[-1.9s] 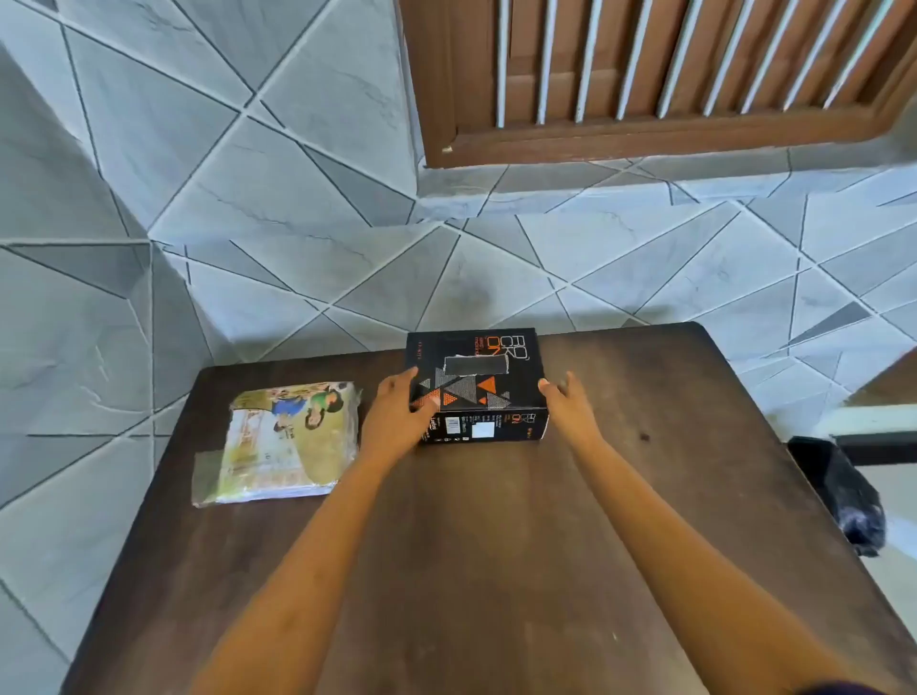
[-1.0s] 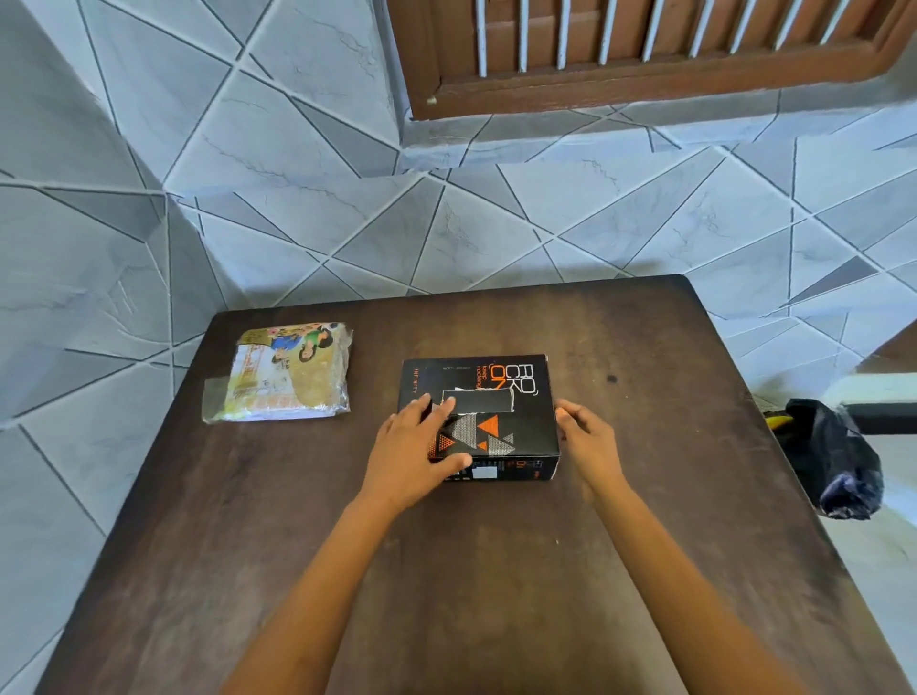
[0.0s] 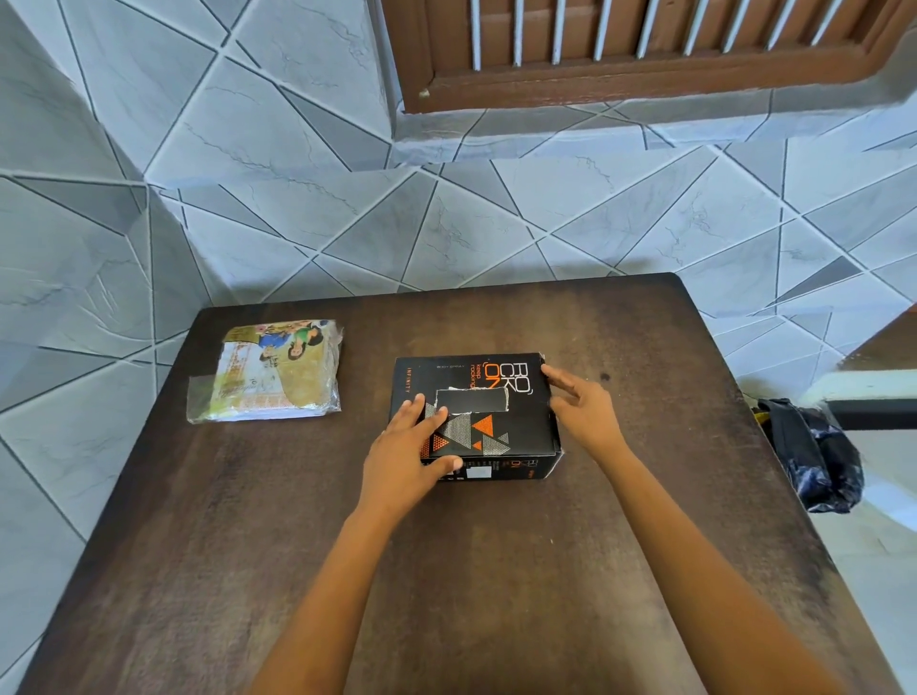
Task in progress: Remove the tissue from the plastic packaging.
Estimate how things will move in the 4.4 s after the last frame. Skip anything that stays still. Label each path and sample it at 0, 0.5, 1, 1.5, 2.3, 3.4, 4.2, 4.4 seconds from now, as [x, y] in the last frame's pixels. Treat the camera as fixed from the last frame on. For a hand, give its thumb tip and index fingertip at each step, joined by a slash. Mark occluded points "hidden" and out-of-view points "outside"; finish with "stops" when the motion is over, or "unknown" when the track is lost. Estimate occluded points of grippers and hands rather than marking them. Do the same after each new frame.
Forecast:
printed clear plastic packaging: [275, 371] [275, 371] [275, 371] [275, 371] [275, 371] [273, 476] [404, 621] [413, 619]
stack of white tissues with orange border: [277, 373] [277, 373] [277, 373] [277, 373] [277, 373] [274, 479] [402, 625] [411, 622]
left hand: [460, 451]/[443, 397] [459, 452]/[442, 399] [457, 453]/[441, 400] [458, 448]/[441, 397] [241, 434]/[232, 413] [237, 510]/[227, 486] [352, 623]/[350, 585] [362, 624]/[367, 576]
right hand: [556, 402]/[547, 366] [552, 398]/[548, 369] [580, 399]/[573, 374] [598, 434]/[596, 419] [324, 413]/[320, 379] [335, 493]/[340, 467] [424, 646]/[453, 562] [427, 641]/[448, 559]

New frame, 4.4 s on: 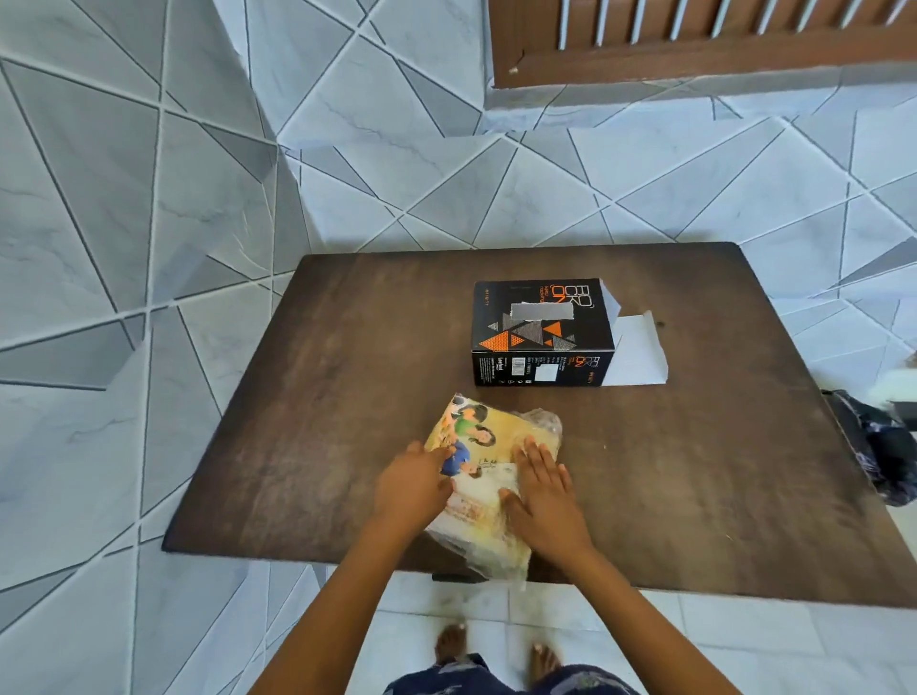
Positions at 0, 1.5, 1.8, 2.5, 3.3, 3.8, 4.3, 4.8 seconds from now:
printed clear plastic packaging: [487, 477] [509, 472] [509, 471] [510, 471] [540, 464] [542, 461] [545, 461] [552, 463]
stack of white tissues with orange border: [486, 480] [509, 474] [509, 474] [510, 474] [523, 465] stops
left hand: [446, 476]/[448, 446] [499, 493]/[491, 438] [498, 494]/[490, 440] [497, 495]/[489, 440] [500, 486]/[492, 431] [509, 475]/[499, 429] stops
right hand: [503, 483]/[516, 439] [525, 455]/[530, 457] [509, 469]/[512, 465] [509, 485]/[510, 472] [700, 433]/[691, 433] [634, 447]/[645, 433] [645, 444]/[634, 429] [636, 445]/[630, 447]

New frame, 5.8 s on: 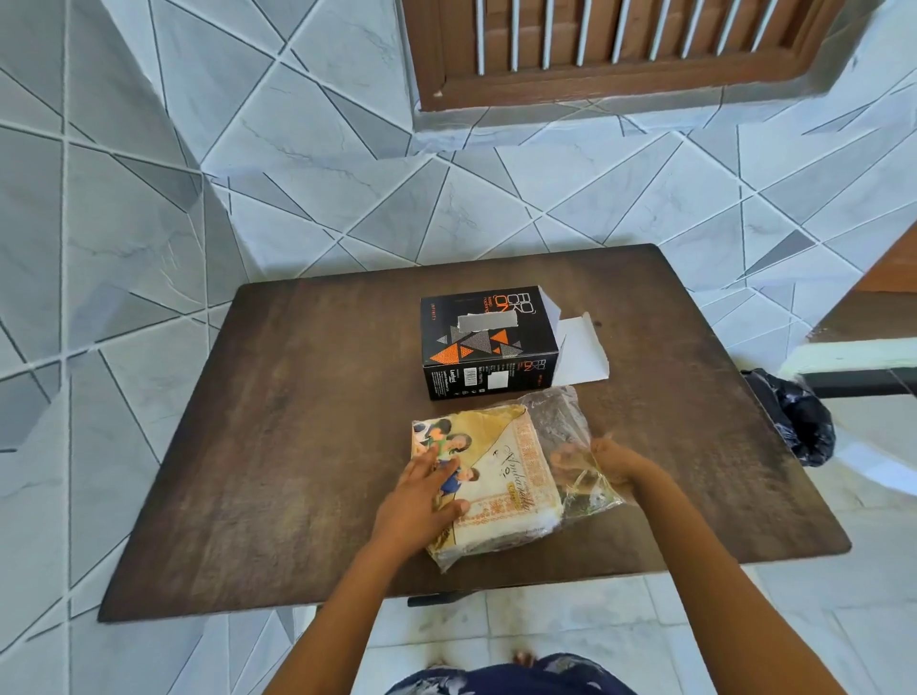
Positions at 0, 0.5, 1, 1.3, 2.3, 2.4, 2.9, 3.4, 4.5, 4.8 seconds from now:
printed clear plastic packaging: [500, 473] [494, 472] [494, 474] [494, 472] [452, 487] [445, 485] [389, 472] [340, 507] [260, 492] [243, 488]
stack of white tissues with orange border: [489, 477] [485, 477] [485, 479] [518, 471] [557, 474] [556, 472] [562, 425] [317, 372] [357, 422] [342, 421]
left hand: [467, 498]/[456, 450] [464, 499]/[453, 450] [463, 501]/[441, 445] [452, 508]/[429, 459] [380, 477]/[368, 441] [428, 475]/[426, 439] [381, 489]/[364, 454] [316, 504]/[304, 485] [261, 482]/[242, 489] [314, 392]/[310, 385]
right hand: [560, 454]/[560, 468] [503, 445]/[510, 461] [509, 460]/[509, 471] [536, 443]/[547, 441] [578, 458]/[584, 462] [576, 455]/[581, 459] [581, 412]/[578, 400] [333, 353]/[330, 353] [363, 398]/[386, 405] [415, 371]/[419, 373]

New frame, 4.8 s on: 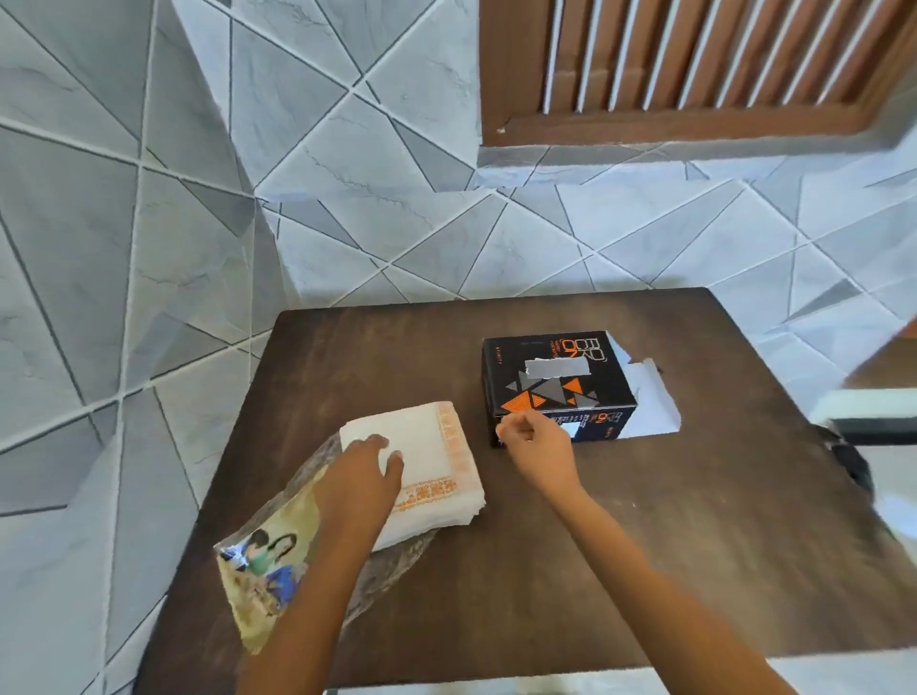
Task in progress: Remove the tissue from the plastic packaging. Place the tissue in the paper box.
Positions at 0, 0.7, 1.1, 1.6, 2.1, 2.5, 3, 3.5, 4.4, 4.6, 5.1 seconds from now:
black and orange paper box: [556, 387] [577, 383] [612, 407] [606, 407] [636, 392] [613, 389] [606, 382] [617, 379] [614, 382] [617, 384] [620, 390]
stack of white tissues with orange border: [413, 470] [435, 465] stops
left hand: [394, 441]/[385, 431] [542, 397]/[526, 366] [545, 382]/[544, 348] [636, 440]/[574, 403] [617, 349]/[582, 357] [576, 347]/[556, 334] [531, 351]/[529, 326] [599, 386]/[559, 318] [591, 394]/[566, 341] [598, 399]/[560, 334] [485, 383]/[459, 348]
right hand: [502, 423]/[502, 423] [640, 415]/[648, 400] [647, 456]/[633, 455] [651, 443]/[654, 415] [676, 358]/[669, 378] [654, 368]/[650, 355] [682, 362]/[709, 313] [655, 405]/[668, 334] [640, 401]/[655, 348] [638, 401]/[653, 347] [565, 401]/[542, 362]

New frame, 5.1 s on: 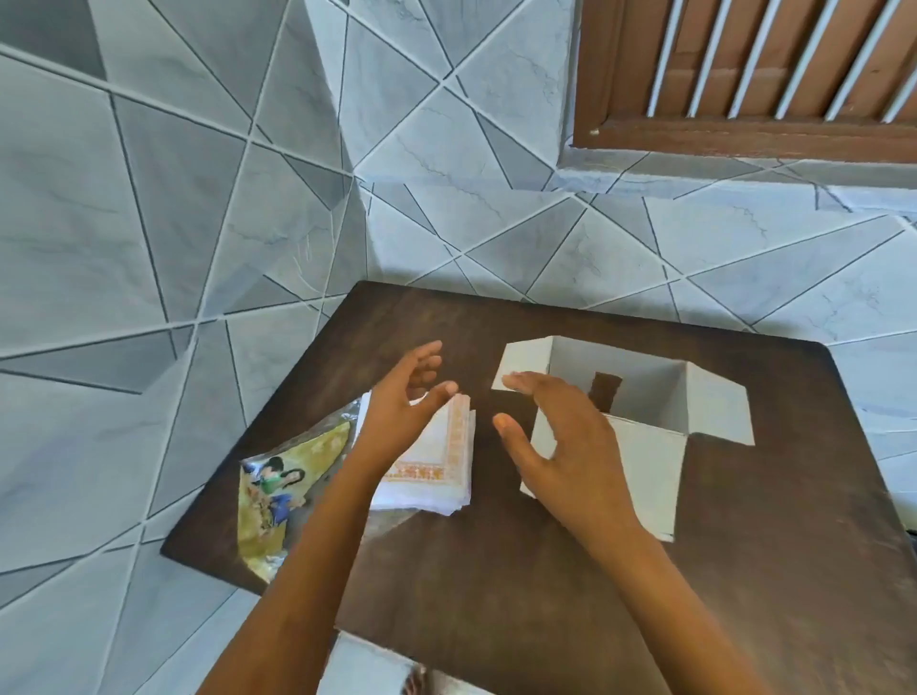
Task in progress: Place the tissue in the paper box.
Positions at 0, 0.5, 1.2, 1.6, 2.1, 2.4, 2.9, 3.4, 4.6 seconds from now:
stack of white tissues with orange border: [418, 453] [401, 445] [397, 435] [372, 404] [366, 392] [384, 385] [404, 358] [539, 302] [634, 303]
left hand: [457, 382]/[444, 344] [353, 450]/[350, 467] [366, 435]/[371, 447] [346, 379]/[330, 367] [355, 364]/[345, 367] [352, 380]/[324, 313] [378, 309]/[387, 271] [512, 247]/[526, 258] [605, 309]/[589, 268]
right hand: [492, 417]/[497, 374] [443, 460]/[477, 439] [428, 431]/[439, 438] [392, 426]/[456, 376] [379, 422]/[388, 372] [400, 361]/[413, 335] [438, 288]/[430, 290] [621, 314]/[575, 318] [663, 301]/[691, 257]

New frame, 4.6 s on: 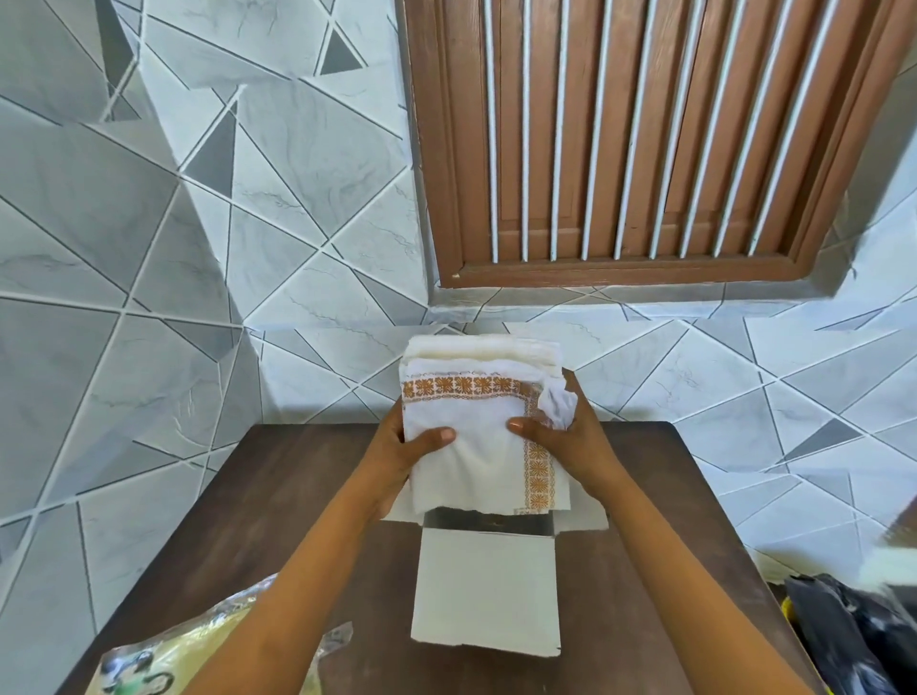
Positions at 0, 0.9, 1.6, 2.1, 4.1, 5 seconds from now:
stack of white tissues with orange border: [483, 424] [476, 444] [460, 446] [451, 448] [467, 474] [466, 498]
left hand: [458, 434]/[447, 398] [457, 457]/[445, 423] [449, 445]/[433, 418] [436, 448]/[429, 419] [444, 506]/[447, 476] [458, 513]/[441, 477]
right hand: [503, 420]/[525, 378] [505, 439]/[526, 430] [485, 425]/[516, 433] [487, 433]/[511, 438] [478, 503]/[495, 454] [487, 519]/[484, 475]

